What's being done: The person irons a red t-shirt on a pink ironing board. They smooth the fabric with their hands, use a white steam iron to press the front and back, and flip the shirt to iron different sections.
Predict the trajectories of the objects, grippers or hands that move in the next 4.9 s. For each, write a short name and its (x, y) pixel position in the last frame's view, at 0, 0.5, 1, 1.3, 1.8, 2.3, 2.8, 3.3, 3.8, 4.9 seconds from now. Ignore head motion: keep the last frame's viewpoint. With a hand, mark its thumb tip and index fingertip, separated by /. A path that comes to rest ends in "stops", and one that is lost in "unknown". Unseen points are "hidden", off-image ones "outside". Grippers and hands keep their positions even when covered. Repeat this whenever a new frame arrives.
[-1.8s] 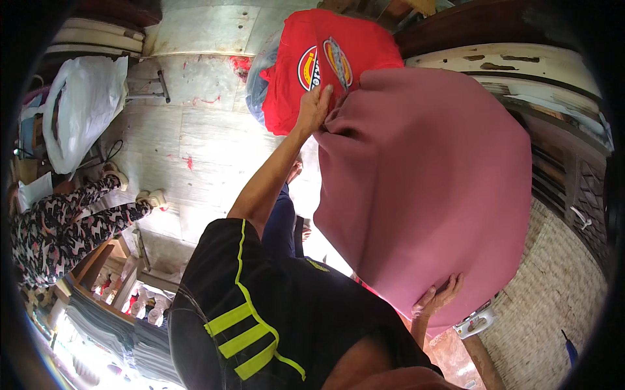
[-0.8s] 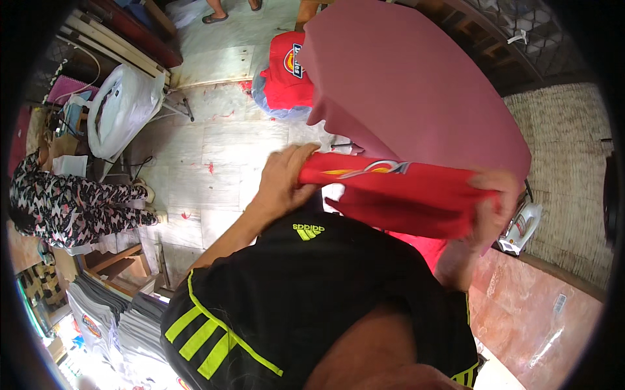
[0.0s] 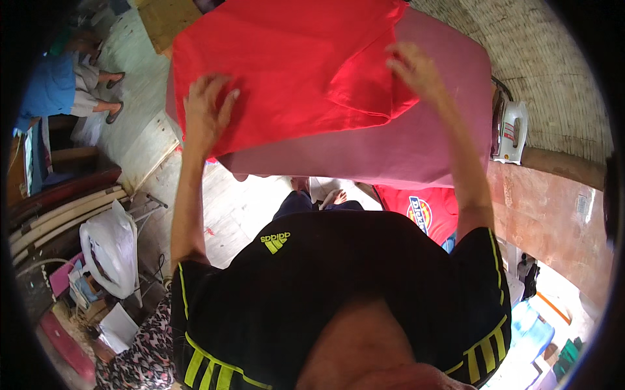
red Dickies t-shirt: (293, 73) (291, 56) (304, 58) (305, 70) (305, 89) (325, 95) (327, 82) (57, 78) (129, 257) (228, 316)
left hand: (231, 90)/(223, 75) (262, 139)/(255, 129) (203, 128)/(189, 134) (205, 147)/(197, 146) (209, 161)/(186, 172) (240, 166)/(235, 157) (236, 149)/(226, 142) unknown
right hand: (388, 55)/(391, 37) (373, 85)/(373, 81) (407, 107)/(410, 92) (408, 111)/(413, 96) (406, 108)/(406, 87) (458, 72)/(453, 62) (551, 39)/(555, 45) unknown

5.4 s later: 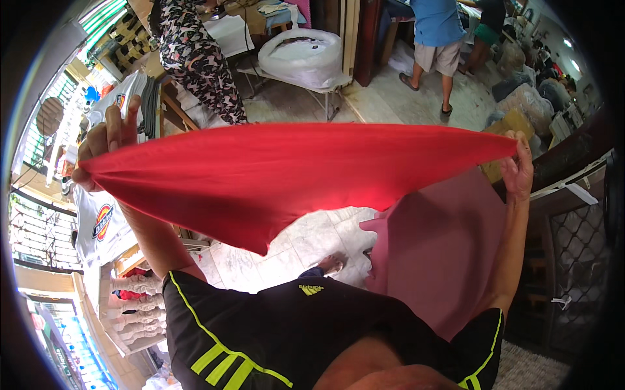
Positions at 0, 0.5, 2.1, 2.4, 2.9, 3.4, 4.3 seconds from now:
red Dickies t-shirt: (293, 171) (331, 144) (468, 286) (458, 301) (447, 309) (451, 293) (462, 272)
left hand: (78, 195)/(101, 175) (137, 118)/(140, 114) (441, 367)/(451, 364) (416, 374)/(424, 375) outside (424, 356)/(432, 353) (452, 160)/(445, 153)
right hand: (520, 142)/(516, 142) (524, 130)/(525, 136) (524, 349)/(525, 341) (514, 344)/(519, 347) (531, 356)/(541, 357) (478, 338)/(491, 337) (471, 352)/(484, 351)

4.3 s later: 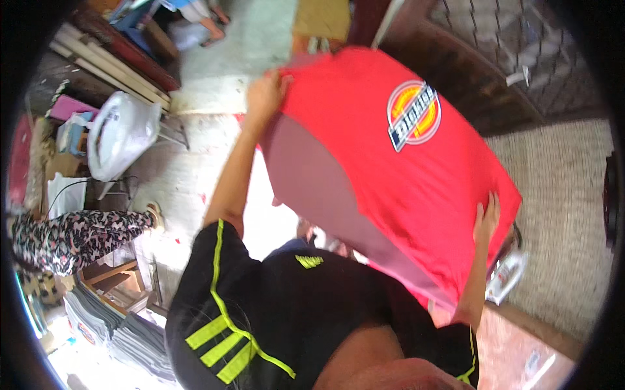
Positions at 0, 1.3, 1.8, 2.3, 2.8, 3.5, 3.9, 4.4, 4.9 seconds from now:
red Dickies t-shirt: (405, 161) (390, 168) (402, 179) (405, 173) (392, 169) (417, 176) (406, 176) (403, 166) (409, 173)
left hand: (292, 78)/(279, 79) (361, 136)/(366, 116) (363, 220)/(371, 214) (382, 216)/(393, 199) (418, 171)/(423, 136) (315, 88)/(297, 65) (299, 86)/(292, 81) (295, 85)/(291, 84) (290, 85)/(285, 86)
right hand: (481, 203)/(492, 191) (465, 194)/(472, 185) (379, 234)/(385, 226) (449, 252)/(469, 248) (466, 211)/(483, 200) (389, 185)/(393, 161) (342, 69)/(327, 60) (348, 54)/(351, 52) (302, 116)/(295, 100)

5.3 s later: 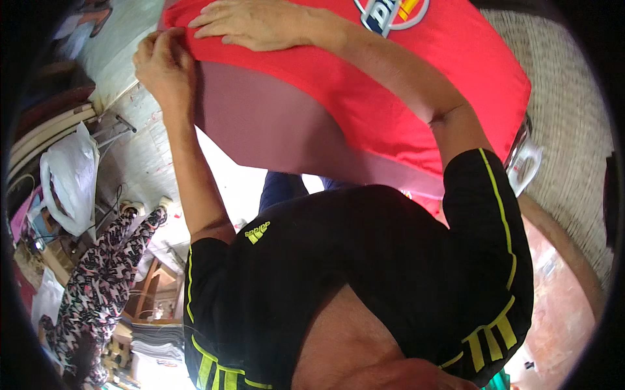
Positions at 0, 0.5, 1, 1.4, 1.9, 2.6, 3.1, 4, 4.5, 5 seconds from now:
red Dickies t-shirt: (381, 83) (368, 55) stops
white steam iron: (524, 166) (524, 166) (524, 166) (524, 166) (514, 165) (492, 173) (455, 46) (476, 144) (496, 75) (497, 159)
left hand: (176, 42)/(182, 31) (347, 107)/(350, 73) (406, 76)/(408, 30) (472, 114)/(488, 86) (446, 206)/(465, 189) (425, 133)/(433, 92) (398, 106)/(397, 62) (389, 44)/outside (430, 148)/(452, 110) (434, 179)/(457, 156)
right hand: (223, 43)/(203, 31) (340, 115)/(340, 84) (424, 79)/(445, 55) (483, 108)/(503, 103) (515, 169)/(527, 169) (504, 168)/(503, 165) (473, 10)/(477, 10) (488, 137)/(488, 140) (518, 54)/(510, 51) (509, 152)/(511, 142)

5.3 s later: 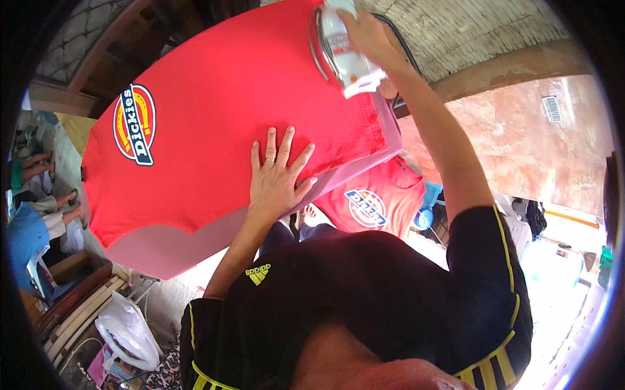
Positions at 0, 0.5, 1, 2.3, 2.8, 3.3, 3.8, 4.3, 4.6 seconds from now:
white steam iron: (345, 49) (352, 72) (359, 102) (274, 146) (237, 199) (294, 154) (367, 136) (216, 206) (206, 225)
left hand: (312, 179)/(311, 144) (309, 176)/(305, 143) (302, 161)/(291, 129) (177, 193)/(149, 196) (189, 222)/(186, 225) (184, 212)/(175, 220) (178, 219)/(175, 228) (150, 223)/(145, 231) (105, 214)/(99, 226)
right hand: (343, 14)/(346, 12) (341, 32)/(349, 37) (353, 74)/(359, 58) (264, 138)/(267, 119) (232, 200)/(237, 178) (299, 148)/(295, 125) (374, 127)/(376, 124) (206, 206)/(216, 190) (199, 225)/(207, 208)

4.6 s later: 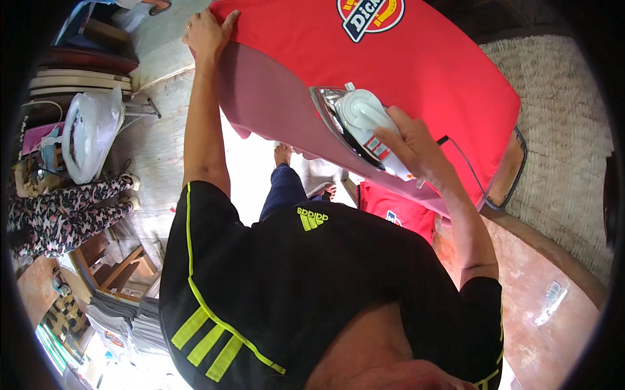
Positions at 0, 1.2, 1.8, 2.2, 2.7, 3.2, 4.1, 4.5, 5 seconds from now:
white steam iron: (363, 132) (246, 18) (295, 28) (303, 36) (288, 27) (281, 19) (322, 37) (436, 140) (364, 80)
left hand: (234, 12)/(210, 14) (185, 15)/(201, 11) (195, 4)/(185, 6) (160, 27)/(153, 22) (190, 18)/(190, 12) outside/(230, 4) (220, 18)/(211, 22) (306, 63)/(295, 42) (319, 131)/(325, 121)
right hand: (373, 128)/(376, 123) (236, 1)/(256, 7) (289, 12)/(306, 18) (300, 13)/(317, 26) (286, 6)/(303, 17) outside/(297, 6) (308, 8)/(323, 8) (448, 113)/(445, 126) (360, 59)/(370, 63)

